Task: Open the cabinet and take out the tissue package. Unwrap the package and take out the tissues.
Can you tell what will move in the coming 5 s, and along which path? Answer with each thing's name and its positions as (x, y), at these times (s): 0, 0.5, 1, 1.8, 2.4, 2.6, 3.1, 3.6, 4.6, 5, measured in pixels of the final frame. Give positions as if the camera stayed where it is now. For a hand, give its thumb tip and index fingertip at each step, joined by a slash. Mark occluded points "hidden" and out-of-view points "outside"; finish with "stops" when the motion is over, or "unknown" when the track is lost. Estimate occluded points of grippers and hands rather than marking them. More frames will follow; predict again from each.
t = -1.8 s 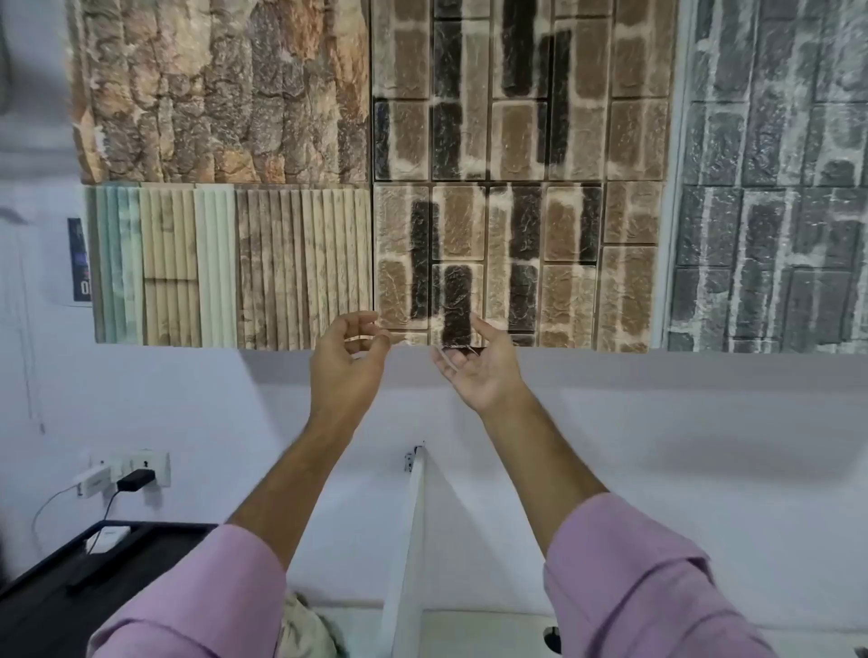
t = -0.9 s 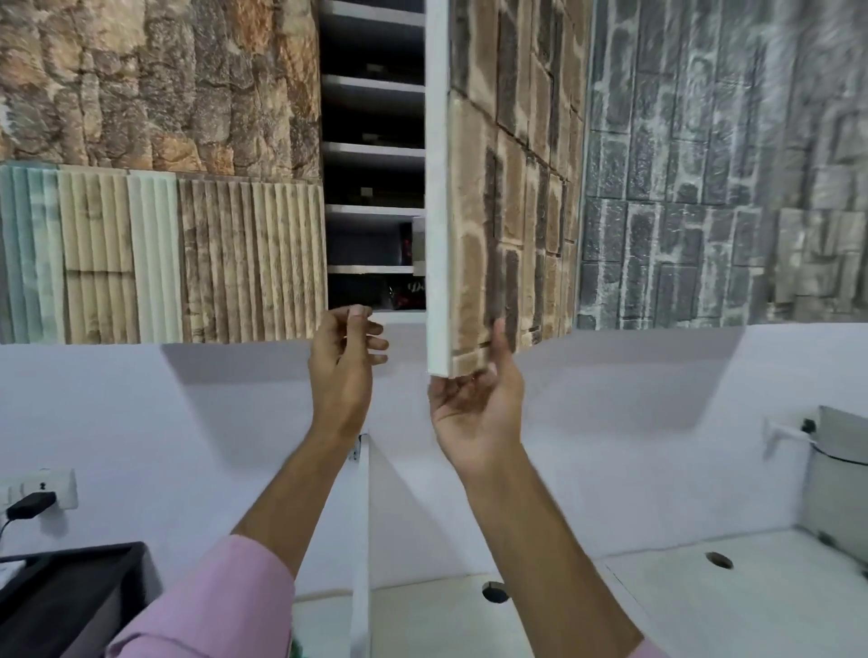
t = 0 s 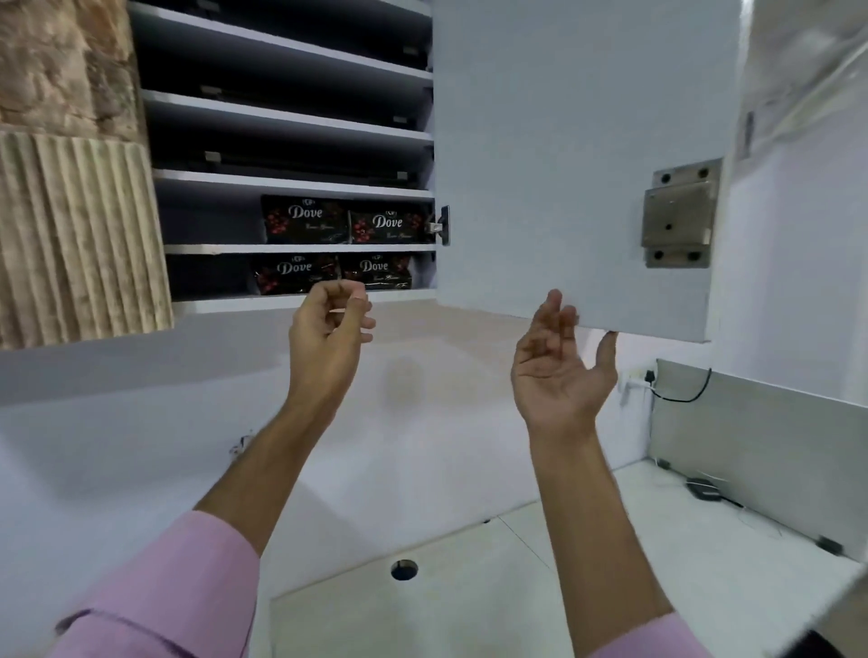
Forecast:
brown brick-patterned cabinet door: (583, 163) (601, 176) (497, 199) (497, 199) (497, 199) (497, 199) (497, 199) (497, 199) hidden hidden
Dove plastic tissue wrapper: (296, 273) (296, 273) (296, 273) (296, 273) (296, 272) (294, 273) (338, 305) (389, 493) outside outside
thick stack of white tissues: hidden hidden hidden hidden hidden hidden (332, 281) (380, 484) outside outside
left hand: (356, 293)/(361, 289) (336, 296)/(340, 291) (309, 286)/(312, 280) (272, 278)/(251, 268) (243, 272)/(234, 262) (234, 274)/(222, 264) (225, 310)/(207, 296) (294, 436)/(283, 426) outside outside
right hand: (604, 322)/(563, 309) (587, 323)/(561, 303) (458, 301)/(450, 286) (323, 285)/(334, 267) (310, 277)/(348, 265) (314, 277)/(342, 265) (367, 335)/(378, 290) (409, 472)/(427, 460) outside outside

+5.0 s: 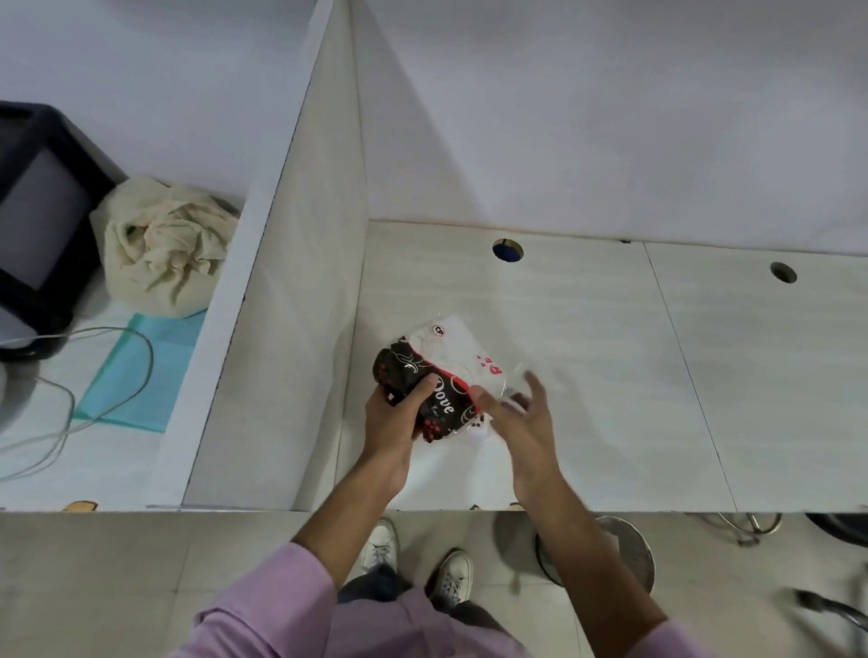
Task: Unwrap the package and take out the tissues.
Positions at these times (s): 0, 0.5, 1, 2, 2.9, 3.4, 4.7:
Dove plastic tissue wrapper: (438, 377) (431, 401) (452, 403) (445, 407) (449, 414) (455, 407) (447, 341)
thick stack of white tissues: (445, 366) (436, 393) (459, 402) (458, 406) (468, 416) (489, 409) (541, 349)
left hand: (438, 383)/(422, 371) (423, 403)/(419, 389) (431, 402)/(436, 385) (437, 392)/(428, 380) (431, 376)/(433, 376) (425, 370)/(434, 376) (420, 311)/(433, 321)
right hand: (470, 389)/(515, 369) (509, 383)/(499, 376) (474, 380)/(489, 362) (456, 397)/(490, 372) (459, 425)/(456, 391) (484, 414)/(480, 392) (537, 351)/(532, 327)

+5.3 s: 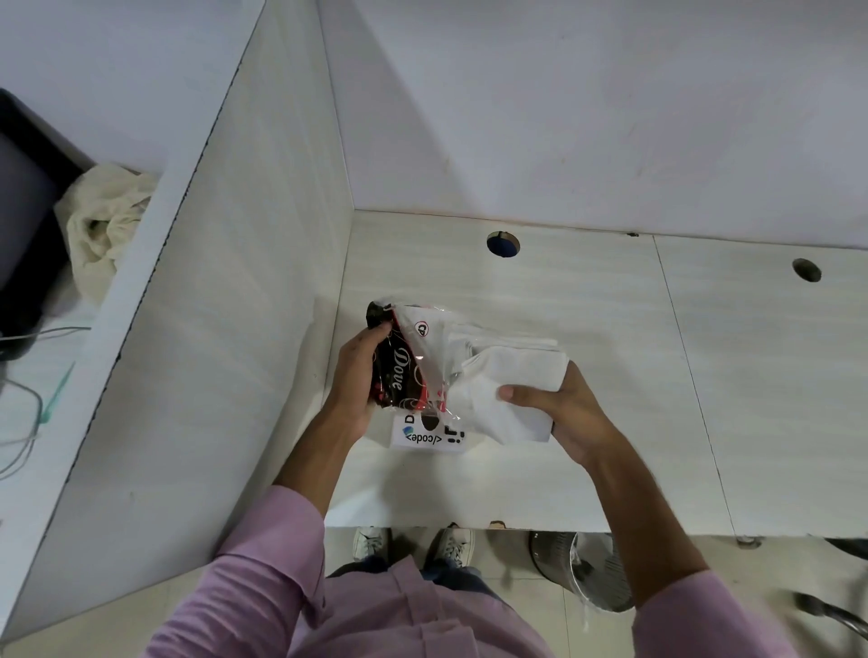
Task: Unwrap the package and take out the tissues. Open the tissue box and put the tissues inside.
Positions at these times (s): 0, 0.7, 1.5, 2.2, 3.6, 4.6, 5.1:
Dove plastic tissue wrapper: (414, 361) (405, 367) (411, 367) (405, 326) (382, 321) stops
thick stack of white tissues: (505, 387) (486, 396) (516, 395) (594, 358) (474, 325) (421, 312) (423, 316)
left hand: (391, 328)/(408, 333) (403, 330)/(419, 340) (395, 334)/(406, 342) (398, 316)/(387, 321) (465, 314)/(450, 305) (387, 320)/(356, 310) (390, 368)/(381, 383)
right hand: (502, 395)/(500, 359) (492, 408)/(480, 368) (526, 401)/(507, 366) (600, 357)/(594, 337) (474, 315)/(477, 302) (428, 320)/(461, 305) (414, 472)/(409, 387)

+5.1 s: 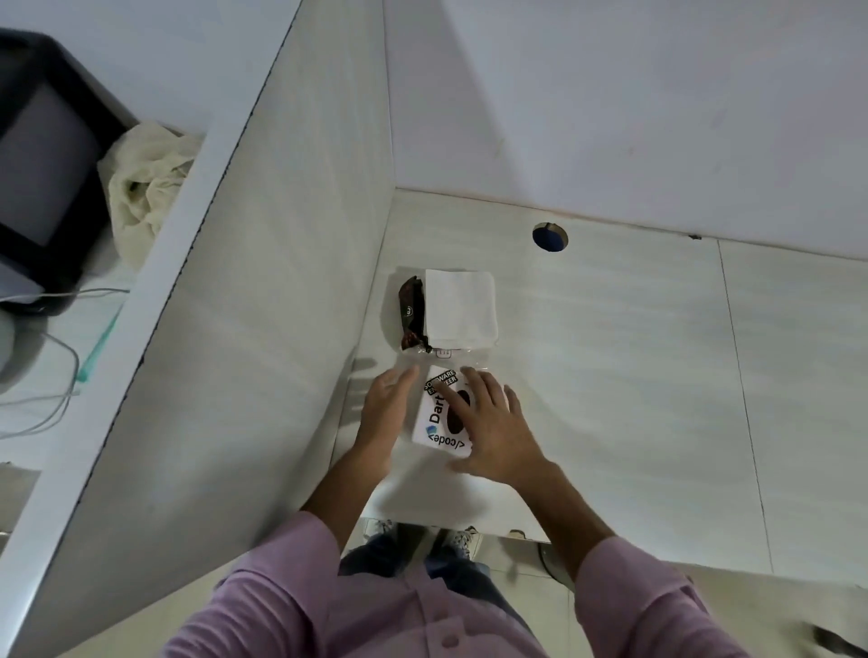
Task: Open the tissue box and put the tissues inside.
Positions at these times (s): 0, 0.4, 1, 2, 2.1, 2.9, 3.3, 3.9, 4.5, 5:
thick stack of white tissues: (460, 309) (460, 309) (460, 309) (460, 309) (460, 309) (460, 309) (460, 309) (457, 313) (459, 314) (467, 327)
white printed tissue box cover: (452, 411) (468, 409) (468, 421) (524, 426) (524, 426) (440, 406) (412, 404) (407, 407) (404, 408) (400, 416)
gray tissue box base: hidden (441, 408) (439, 423) (402, 435) (401, 439) (411, 459) (417, 469) stops
left hand: (422, 364)/(410, 376) (459, 427)/(451, 393) (451, 443)/(447, 405) (392, 451)/(396, 432) (391, 453)/(392, 437) (389, 386)/(449, 400) (371, 392)/(408, 382) (372, 388)/(402, 379) (369, 389)/(395, 383) (364, 404)/(397, 398)
right hand: (437, 474)/(439, 384) (464, 423)/(488, 383) (466, 436)/(482, 391) (545, 439)/(523, 428) (545, 439)/(523, 430) (477, 422)/(451, 417) (487, 327)/(487, 315) (451, 328)/(456, 289) (451, 327)/(460, 288) (464, 342)/(473, 307)

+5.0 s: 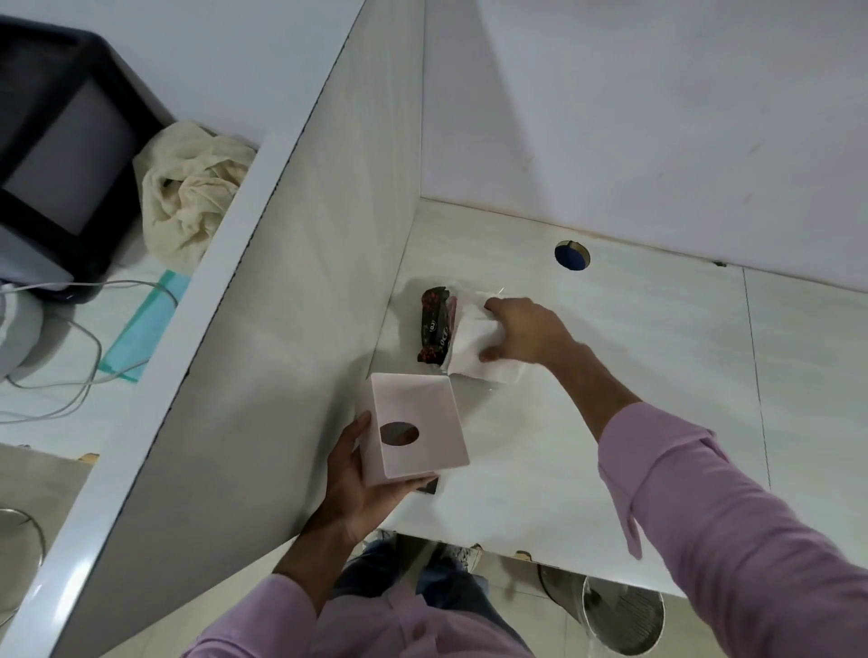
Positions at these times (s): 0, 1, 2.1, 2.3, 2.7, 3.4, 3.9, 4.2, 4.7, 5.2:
thick stack of white tissues: (486, 342) (446, 449) (456, 475) (449, 471) (443, 474) (452, 479) (446, 457) (443, 456) (446, 464) (435, 455)
white printed tissue box cover: (414, 427) (395, 487) (392, 481) (392, 479) (391, 483) (404, 452) (433, 461) (434, 460) (436, 471) (433, 449)
left hand: (381, 415)/(413, 411) (412, 443)/(465, 425) (418, 445)/(457, 430) (419, 438)/(465, 429) (416, 448)/(458, 438) (404, 433)/(447, 422) (415, 436)/(455, 431) (416, 434)/(453, 431) (418, 453)/(458, 436) (405, 418)/(450, 412)
right hand: (482, 357)/(492, 322) (470, 470)/(482, 454) (435, 561)/(458, 375) (427, 572)/(435, 391) (418, 579)/(429, 397) (434, 504)/(457, 404) (421, 495)/(417, 439) (430, 490)/(421, 435) (430, 480)/(421, 426) (461, 470)/(468, 419)

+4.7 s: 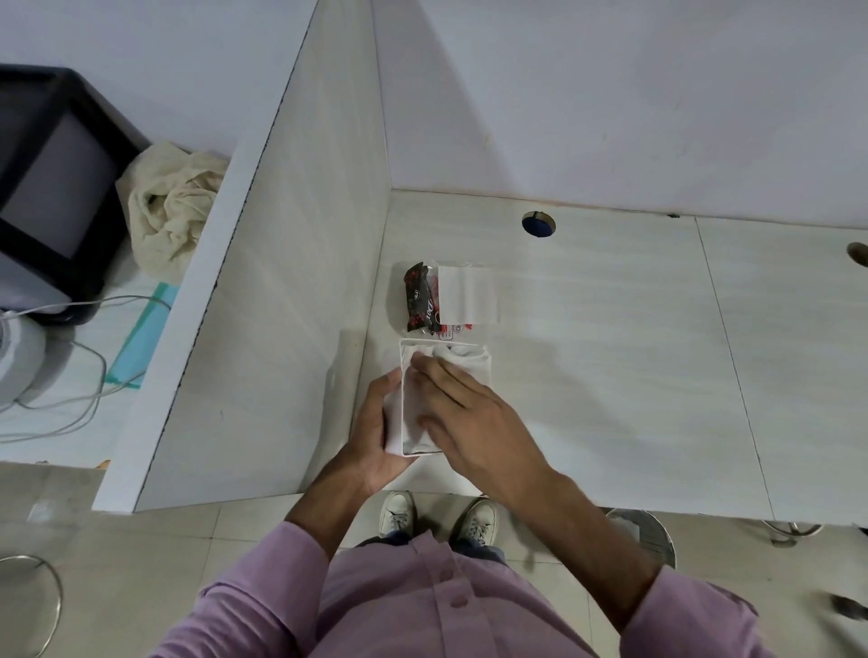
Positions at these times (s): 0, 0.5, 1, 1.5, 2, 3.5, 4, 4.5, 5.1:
thick stack of white tissues: (442, 396) (432, 390) (433, 391) (438, 394) (445, 395) (430, 364) (433, 424) hidden hidden
thin stack of white tissues: (467, 294) (467, 294) (467, 294) (467, 294) (467, 294) (532, 210) (451, 358) (451, 372) (443, 382)
white printed tissue box cover: (434, 400) (430, 393) (432, 394) (436, 397) (441, 398) (425, 370) (440, 391) stops
left hand: (415, 381)/(450, 373) (401, 364)/(441, 362) (404, 364)/(446, 361) (414, 365)/(453, 368) (416, 369)/(455, 368) (390, 345)/(430, 337) (416, 357)/(465, 359) (397, 350)/(454, 352) (397, 353)/(453, 355)
right hand: (430, 412)/(416, 370) (457, 402)/(457, 356) (452, 402)/(459, 356) (450, 410)/(454, 375) (418, 430)/(407, 374) (542, 245)/(549, 234) (479, 400)/(449, 372) (430, 409)/(420, 363) (457, 397)/(449, 355)

